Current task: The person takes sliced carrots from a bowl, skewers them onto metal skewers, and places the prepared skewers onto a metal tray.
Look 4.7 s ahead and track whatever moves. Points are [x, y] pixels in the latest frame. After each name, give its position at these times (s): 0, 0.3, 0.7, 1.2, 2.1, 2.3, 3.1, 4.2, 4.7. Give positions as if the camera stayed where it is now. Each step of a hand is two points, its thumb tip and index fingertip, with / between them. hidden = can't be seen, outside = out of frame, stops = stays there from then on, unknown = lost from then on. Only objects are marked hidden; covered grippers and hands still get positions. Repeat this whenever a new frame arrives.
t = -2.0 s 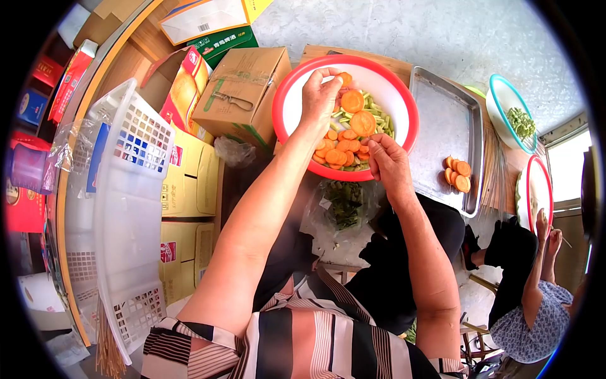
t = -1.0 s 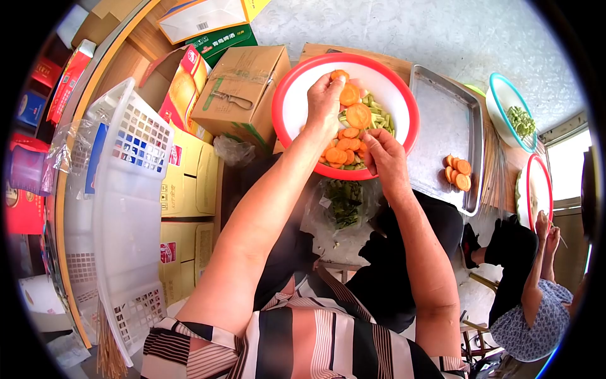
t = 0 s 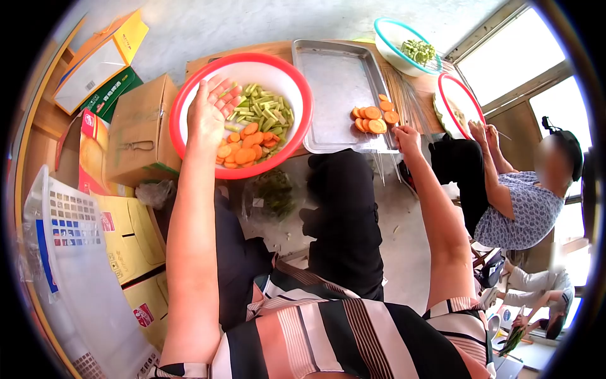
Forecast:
metal skewer with three carrot slices: [387, 108] [383, 120] stops
thin metal skewer: hidden hidden hidden hidden [413, 113] [383, 129] [264, 126] [302, 129] [298, 129]
left hand: [204, 81]/[222, 78] [213, 79]/[231, 78] [219, 84]/[229, 80] [219, 77]/[232, 90] [234, 76]/[248, 87] [252, 79]/[264, 89] [267, 116]/[270, 126] [252, 149]/[254, 144] [240, 102]/[242, 99]
right hand: [392, 128]/[392, 130] [390, 135]/[389, 137] [409, 148]/[408, 147] [414, 146]/[413, 146] [416, 129]/[416, 134] [385, 119]/[386, 126] [275, 92]/[267, 99] [295, 90]/[284, 95] [284, 97]/[274, 103]

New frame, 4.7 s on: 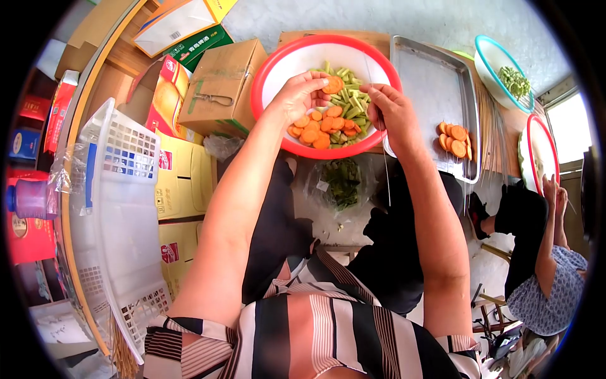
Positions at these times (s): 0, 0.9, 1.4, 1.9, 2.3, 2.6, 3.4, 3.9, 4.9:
thin metal skewer: [380, 126] [358, 130] [352, 138] [352, 139] [352, 139] [350, 139] [348, 140] [347, 136] [342, 122]
large round carrot slice: [331, 85] [309, 73] [299, 70] [304, 71] [304, 71] [304, 71] [305, 70] [312, 73] [317, 74]
left hand: [327, 83]/[330, 80] [288, 61]/[318, 68] [280, 60]/[308, 64] [284, 60]/[312, 66] [284, 60]/[314, 65] [284, 60]/[313, 65] [286, 58]/[317, 64] [295, 60]/[324, 67] [300, 61]/[329, 68]
right hand: [372, 89]/[362, 93] [350, 94]/[343, 100] [335, 111]/[323, 113] [334, 111]/[323, 111] [334, 112]/[323, 114] [334, 111]/[323, 113] [332, 112]/[321, 114] [330, 107]/[318, 109] [329, 95]/[319, 98]

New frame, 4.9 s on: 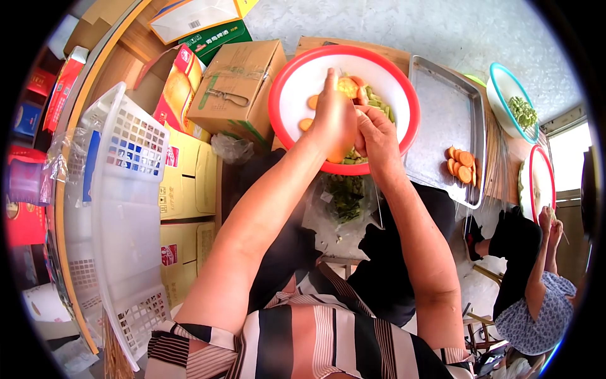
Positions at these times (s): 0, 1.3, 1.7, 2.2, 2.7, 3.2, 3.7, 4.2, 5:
thin metal skewer: [368, 142] [398, 136] [398, 137] [398, 136] [403, 137] [386, 150] [376, 151] [375, 152] [368, 150]
large round carrot slice: [347, 88] [384, 100] [384, 99] [384, 100] [390, 100] [366, 110] [356, 113] [354, 114] [348, 114]
left hand: [331, 72]/[360, 84] [330, 157]/[337, 148] [329, 144]/[330, 138] [336, 155]/[333, 146] [345, 142]/[344, 129] [321, 64]/[346, 69] [315, 62]/[338, 64] stops
right hand: [359, 113]/[348, 115] [393, 120]/[382, 122] [392, 120]/[381, 123] [393, 120]/[382, 122] [399, 121]/[387, 124] [381, 129]/[370, 135] [370, 132]/[359, 136] [368, 133]/[357, 137] [360, 134]/[352, 139]

